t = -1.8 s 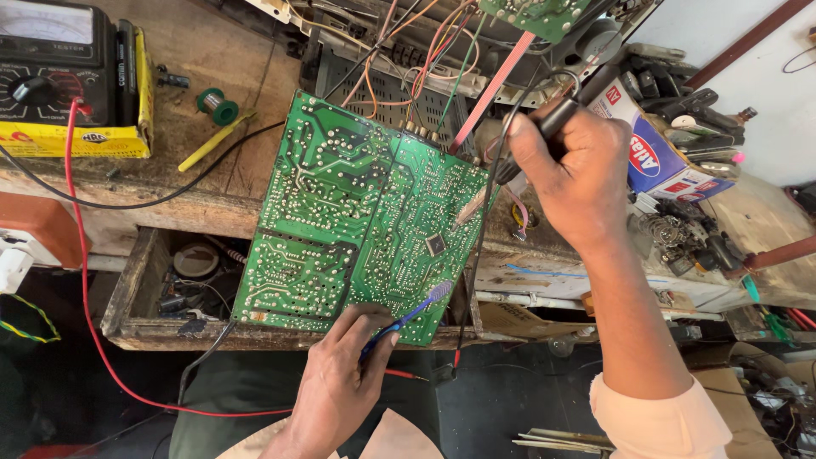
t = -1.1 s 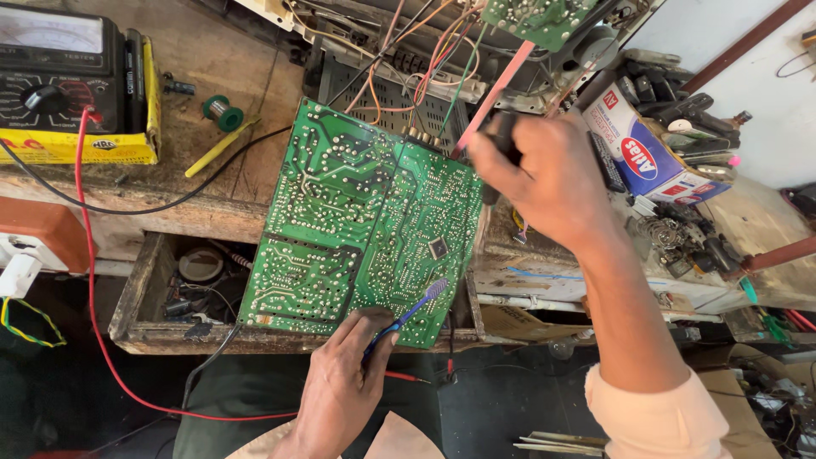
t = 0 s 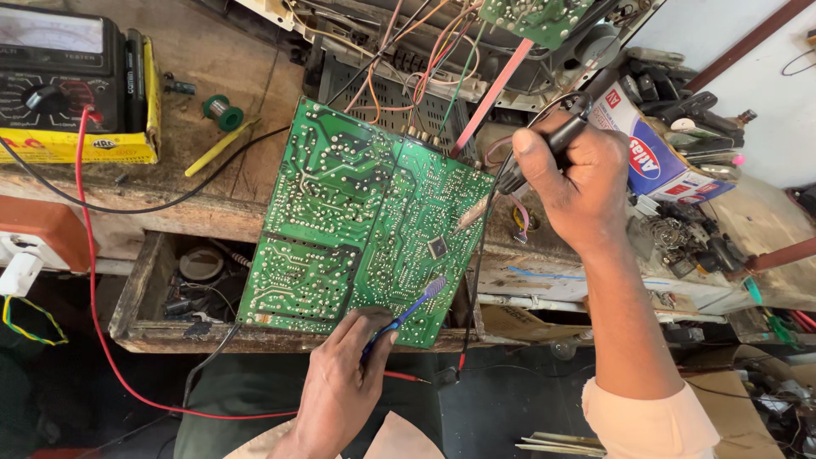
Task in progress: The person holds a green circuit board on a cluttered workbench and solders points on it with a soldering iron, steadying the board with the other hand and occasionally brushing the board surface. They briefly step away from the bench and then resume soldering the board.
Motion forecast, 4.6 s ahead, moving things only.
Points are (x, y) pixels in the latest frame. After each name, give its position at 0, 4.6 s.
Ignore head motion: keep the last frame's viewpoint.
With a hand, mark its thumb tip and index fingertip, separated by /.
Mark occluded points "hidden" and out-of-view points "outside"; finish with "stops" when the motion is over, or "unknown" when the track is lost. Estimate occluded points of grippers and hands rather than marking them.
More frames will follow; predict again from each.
blue toothbrush: (400, 319) (432, 310)
left hand: (389, 335)/(385, 323) (417, 336)/(409, 331)

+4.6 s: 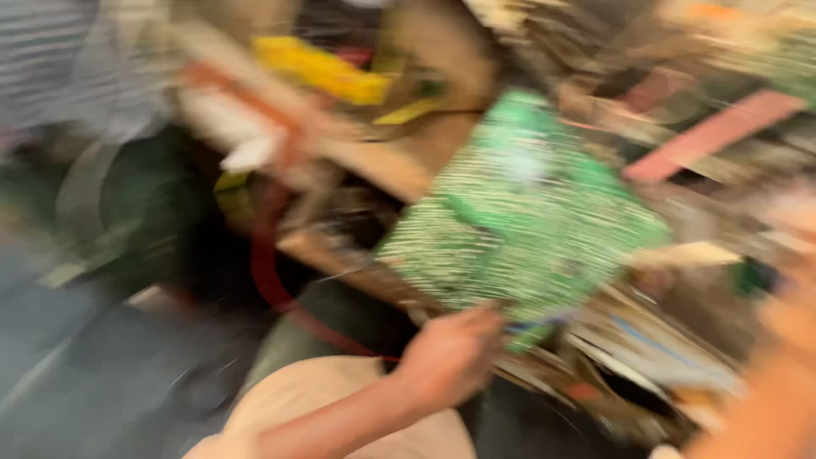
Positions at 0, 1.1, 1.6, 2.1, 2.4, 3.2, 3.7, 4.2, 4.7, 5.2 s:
black-handled soldering iron: hidden (699, 208) (695, 206) (677, 185) (700, 217) (708, 237) (741, 338) (648, 361) (643, 357) (643, 354)
blue toothbrush: (533, 324) (519, 326) (520, 325) (517, 323) (516, 324) (515, 325) stops
left hand: (508, 341)/(502, 334) (495, 339)/(495, 324) stops

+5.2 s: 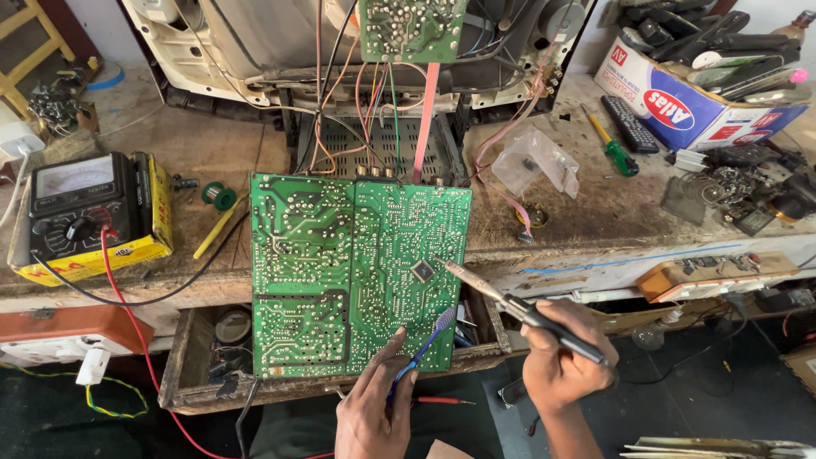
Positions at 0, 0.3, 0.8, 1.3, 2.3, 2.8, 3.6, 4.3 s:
black-handled soldering iron: (524, 312) (567, 296) (521, 321) (519, 320) (507, 349) (500, 347) (510, 341) (529, 333)
blue toothbrush: (420, 353) (420, 353) (420, 352) (388, 287) (419, 370) (425, 366) (423, 365) (416, 363)
left hand: (410, 372)/(406, 362) (410, 373)/(407, 362) (410, 373)/(405, 362) (384, 313)/(381, 303) (410, 392)/(403, 377) (412, 394)/(405, 378) (410, 393)/(405, 380) (402, 390)/(398, 378)
right hand: (543, 315)/(554, 304) (593, 321)/(595, 298) (527, 326)/(545, 312) (530, 328)/(547, 315) (506, 373)/(520, 357) (500, 372)/(501, 356) (509, 361)/(514, 346) (552, 341)/(554, 327)

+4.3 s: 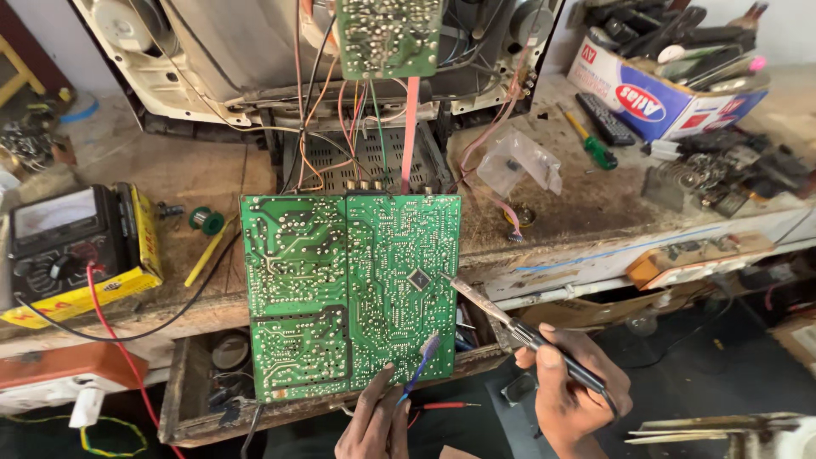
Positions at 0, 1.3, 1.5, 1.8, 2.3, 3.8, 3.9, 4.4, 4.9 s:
black-handled soldering iron: (524, 335) (549, 272) (552, 260) (543, 265) (532, 258) (503, 235) (506, 230) (523, 233) (640, 239)
blue toothbrush: (416, 374) (388, 368) (374, 345) (373, 333) (370, 328) (375, 314) (376, 311) (394, 288) (423, 316)
left hand: (403, 402)/(399, 391) (384, 386)/(375, 373) (369, 366)/(359, 351) (364, 356)/(356, 339) (361, 356)/(354, 335) (364, 340)/(359, 322) (367, 337)/(362, 317) (384, 319)/(382, 301) (404, 340)/(404, 324)
right hand: (547, 342)/(547, 327) (588, 264)/(571, 266) (591, 251)/(574, 253) (578, 252)/(563, 255) (568, 244)/(555, 248) (515, 211)/(522, 223) (521, 203)/(525, 219) (543, 209)/(541, 224) (700, 223)/(671, 245)

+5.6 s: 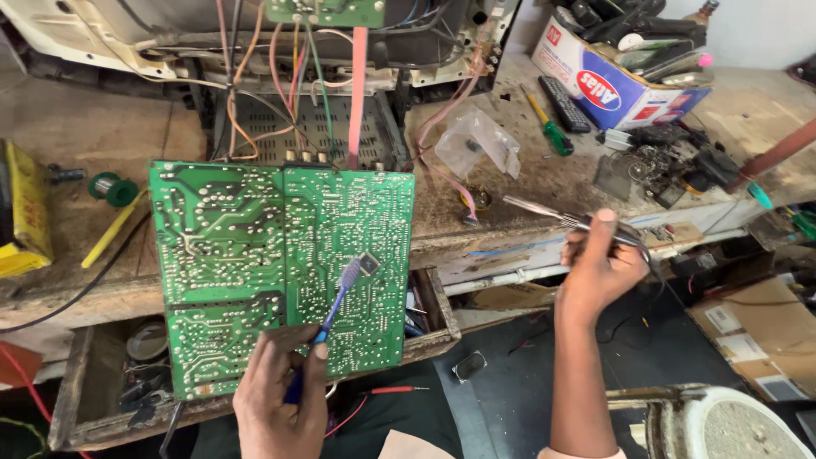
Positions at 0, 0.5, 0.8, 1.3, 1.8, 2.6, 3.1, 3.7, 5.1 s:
black-handled soldering iron: (580, 223) (569, 226) (491, 301) (468, 309) (465, 311) (465, 309) (482, 283) (486, 277) (472, 294)
blue toothbrush: (326, 325) (361, 341) (383, 342) (388, 344) stops
left hand: (318, 345)/(311, 329) (348, 369)/(343, 351) (365, 374)/(363, 358) (369, 379)/(368, 363) stops
right hand: (609, 217)/(587, 233) (600, 240)/(583, 230) (504, 323)/(510, 297) (478, 332)/(484, 312) (472, 335)/(478, 317) (472, 333)/(479, 313) (488, 312)/(501, 293) (523, 277)/(502, 284) (515, 299)/(484, 296)

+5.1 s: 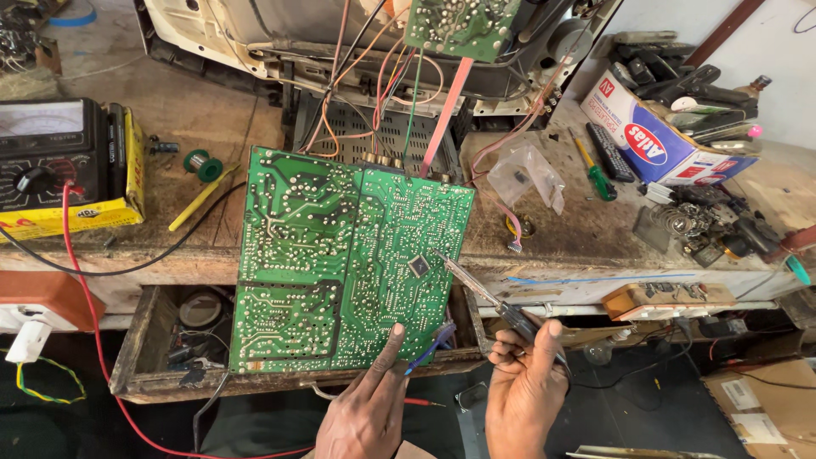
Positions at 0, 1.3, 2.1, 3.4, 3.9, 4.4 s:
black-handled soldering iron: (513, 316) (579, 255) (519, 207) (506, 204) (540, 234) (530, 201)
right hand: (557, 327)/(523, 320) (635, 243)/(608, 249) (548, 175)/(539, 188) (521, 170)/(520, 185) (571, 203)/(563, 210) (558, 164)/(547, 184)

